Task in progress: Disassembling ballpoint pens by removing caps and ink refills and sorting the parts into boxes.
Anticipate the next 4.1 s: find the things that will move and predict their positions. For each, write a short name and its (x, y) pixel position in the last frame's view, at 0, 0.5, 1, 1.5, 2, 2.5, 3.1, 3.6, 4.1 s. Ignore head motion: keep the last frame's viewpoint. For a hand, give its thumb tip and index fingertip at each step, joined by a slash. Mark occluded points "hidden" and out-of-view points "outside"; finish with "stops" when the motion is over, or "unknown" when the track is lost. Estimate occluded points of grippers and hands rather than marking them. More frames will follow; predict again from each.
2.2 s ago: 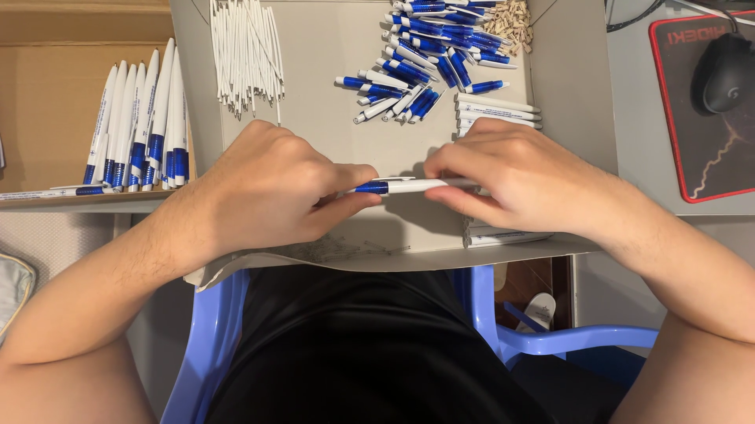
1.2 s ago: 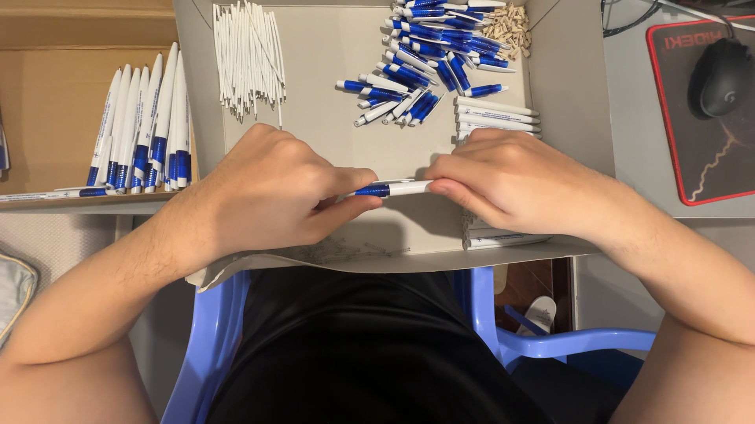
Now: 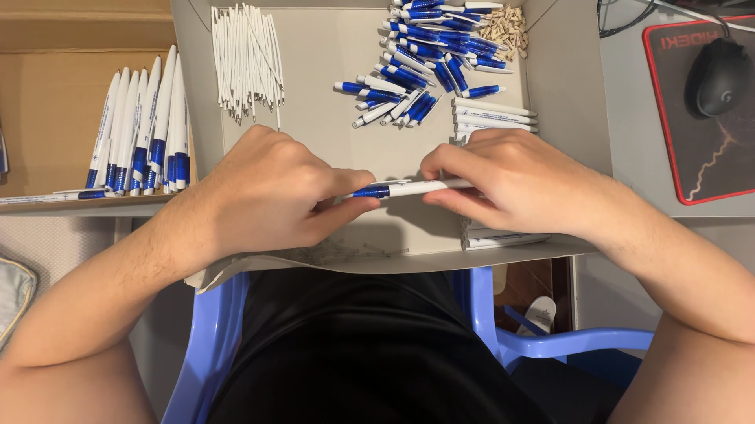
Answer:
white pen barrel: (442, 184) (442, 184) (443, 184) (445, 179) (447, 181) (440, 182) (446, 178) (458, 162) (474, 144)
blue pen cap with white clip: (370, 191) (370, 191) (371, 192) (376, 192) (373, 188) (373, 184) (372, 180) (373, 168) (368, 157)
thin white ink refill: hidden hidden hidden hidden hidden hidden hidden (402, 169) (416, 151)
left hand: (366, 195)/(337, 204) (365, 194)/(340, 204) (367, 197)/(331, 209) (370, 192)/(333, 210) (373, 196)/(363, 185) (373, 188)/(333, 200) (374, 188)/(370, 176) (368, 172)/(365, 161) (357, 168)/(355, 150)
right hand: (432, 198)/(434, 182) (431, 199)/(432, 181) (430, 198)/(430, 182) (433, 190)/(438, 177) (432, 192)/(437, 178) (432, 191)/(413, 174) (433, 186)/(427, 175) (437, 174)/(437, 161) (456, 156)/(451, 144)

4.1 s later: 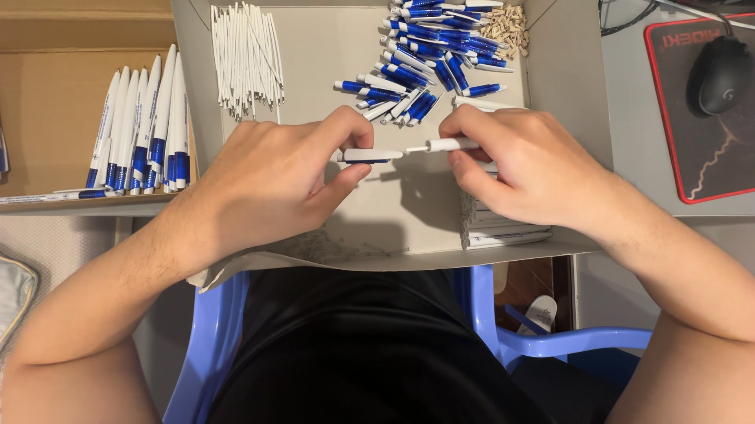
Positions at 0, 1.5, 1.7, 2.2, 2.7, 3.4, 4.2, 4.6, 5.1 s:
white pen barrel: (474, 143) (504, 99) (535, 29) hidden hidden hidden (490, 141) (503, 140) (526, 159)
blue pen cap with white clip: (368, 155) (369, 91) (372, 83) (383, 77) (366, 49) (371, 61) (366, 65) stops
thin white ink refill: (416, 150) hidden hidden hidden hidden (478, 52) (444, 134) (402, 142) (336, 126)
left hand: (357, 167)/(355, 149) (354, 93)/(371, 76) (356, 88)/(357, 67) (370, 86)/(374, 73) (350, 49)/(356, 40) (337, 57)/(341, 68) (402, 137)/(399, 146) (349, 147)/(349, 154) (297, 134)/(294, 136)
right hand: (457, 155)/(451, 142) (461, 105)/(442, 132) (520, 30)/(526, 51) unknown

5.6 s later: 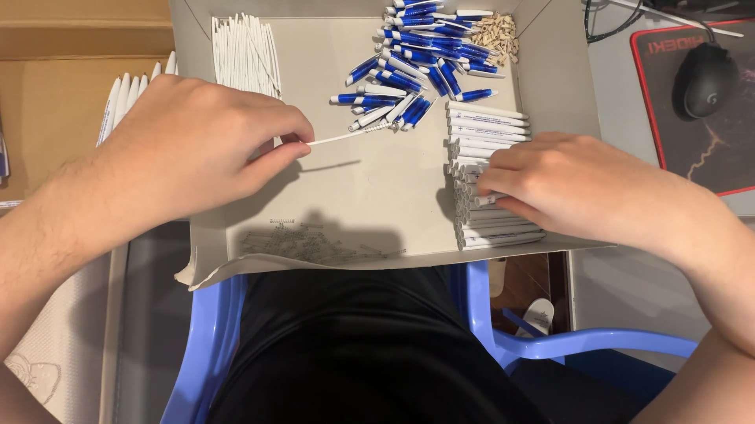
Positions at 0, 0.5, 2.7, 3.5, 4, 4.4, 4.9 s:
thin white ink refill: (337, 138) (356, 153) hidden hidden hidden hidden hidden
small metal spring: (377, 126) (399, 146) hidden (275, 196) hidden hidden hidden
white pen barrel: (102, 125) (102, 125) (102, 125) (42, 101) (358, 135) (399, 155) (398, 176)
blue pen cap with white clip: hidden hidden (98, 181) (19, 147) hidden hidden hidden
left hand: (292, 140)/(289, 149) (315, 156)/(307, 163) (131, 115)/(94, 106) (110, 86)/(94, 83) (320, 142)/(357, 112) (358, 152)/(350, 151) (362, 174)/(372, 151)
right hand: (501, 203)/(497, 199) (464, 184)/(472, 154) (346, 188)/(345, 199) (330, 245)/(305, 233) (386, 156)/(367, 82) (412, 159)/(388, 137) (417, 161)/(393, 152)

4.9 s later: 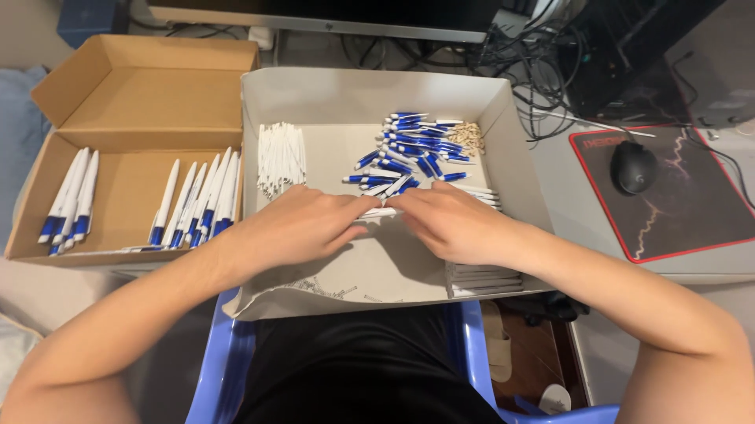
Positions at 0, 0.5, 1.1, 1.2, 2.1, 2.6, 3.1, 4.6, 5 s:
white pen barrel: (387, 212) (398, 213) (393, 224) (396, 220) (401, 220) stops
left hand: (365, 227)/(372, 212) (366, 221)/(363, 213) (363, 230)/(351, 244) (365, 230)/(358, 237) (367, 234)/(370, 224) (365, 226)/(367, 220) (363, 233)/(371, 213) (362, 228)/(368, 214) (364, 218)/(358, 225)
right hand: (406, 219)/(388, 213) (410, 218)/(403, 226) (404, 225)/(408, 232) (399, 223)/(410, 232) (403, 218)/(413, 231) (405, 219)/(406, 222) (407, 220)/(403, 222) (406, 219)/(398, 218) (407, 216)/(397, 218)

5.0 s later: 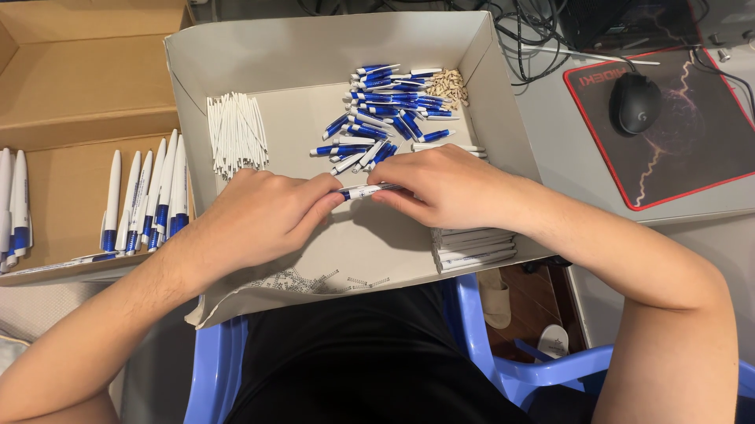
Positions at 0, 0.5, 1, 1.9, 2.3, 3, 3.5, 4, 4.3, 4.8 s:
white pen barrel: (377, 188) (380, 190) (381, 185) (378, 189) (381, 189) (382, 188) (381, 187) (382, 186) (388, 175) (395, 162)
blue pen cap with white clip: (340, 196) (338, 199) (336, 196) (335, 198) (343, 198) (342, 198) (337, 195) (341, 196) (333, 191) (325, 179)
thin white ink refill: hidden hidden hidden hidden hidden hidden hidden hidden (357, 185) (358, 168)
left hand: (332, 199)/(328, 205) (333, 211)/(338, 192) (338, 215)/(345, 191) (334, 208)/(341, 195) (335, 203)/(337, 204) (338, 204)/(342, 199) (334, 206)/(338, 194) (330, 199)/(330, 201) (326, 202)/(331, 186) (320, 192)/(325, 173)
right hand: (380, 191)/(371, 193) (384, 195)/(380, 192) (380, 197)/(375, 190) (383, 191)/(378, 196) (385, 190)/(381, 192) (384, 192)/(377, 193) (383, 189)/(377, 194) (386, 191)/(384, 194) (392, 181)/(382, 181) (380, 170)/(378, 165)

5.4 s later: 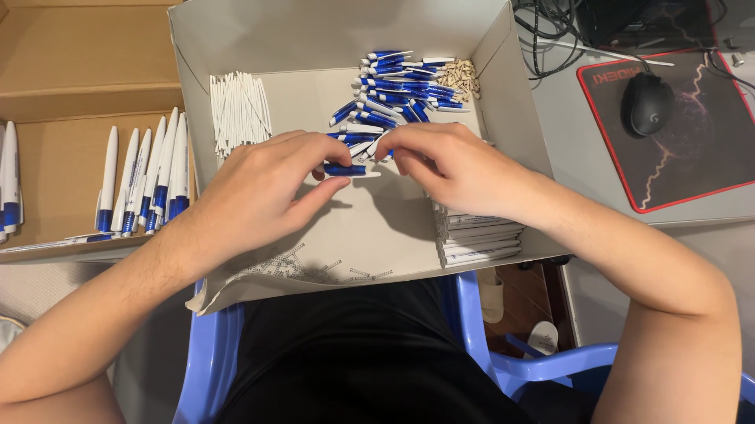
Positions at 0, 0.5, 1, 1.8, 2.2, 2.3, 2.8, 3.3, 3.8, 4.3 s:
white pen barrel: (413, 157) (414, 177) (416, 175) (435, 148) (470, 91) hidden hidden hidden hidden hidden
blue pen cap with white clip: (344, 171) (354, 182) (352, 178) (346, 178) (331, 143) (336, 126) (377, 86) (375, 89) (373, 92) hidden
small beige pen plunger: hidden hidden (373, 185) (391, 144) (435, 85) (443, 79) hidden hidden hidden hidden
left hand: (335, 179)/(346, 164) (352, 191)/(362, 177) (346, 182)/(349, 172) (335, 183)/(347, 168) (328, 153)/(334, 137) (327, 135)/(331, 122) (354, 81)/(358, 89) (360, 81)/(368, 88) (350, 81)/(358, 78) (394, 143)/(392, 142)
right hand: (401, 151)/(375, 151) (378, 194)/(373, 195) (382, 188)/(380, 195) (396, 151)/(393, 158) (450, 93)/(450, 95) (463, 82)/(462, 85) (491, 61)/(485, 59) (474, 77)/(483, 77) (471, 94)/(455, 95) (434, 138)/(405, 131)

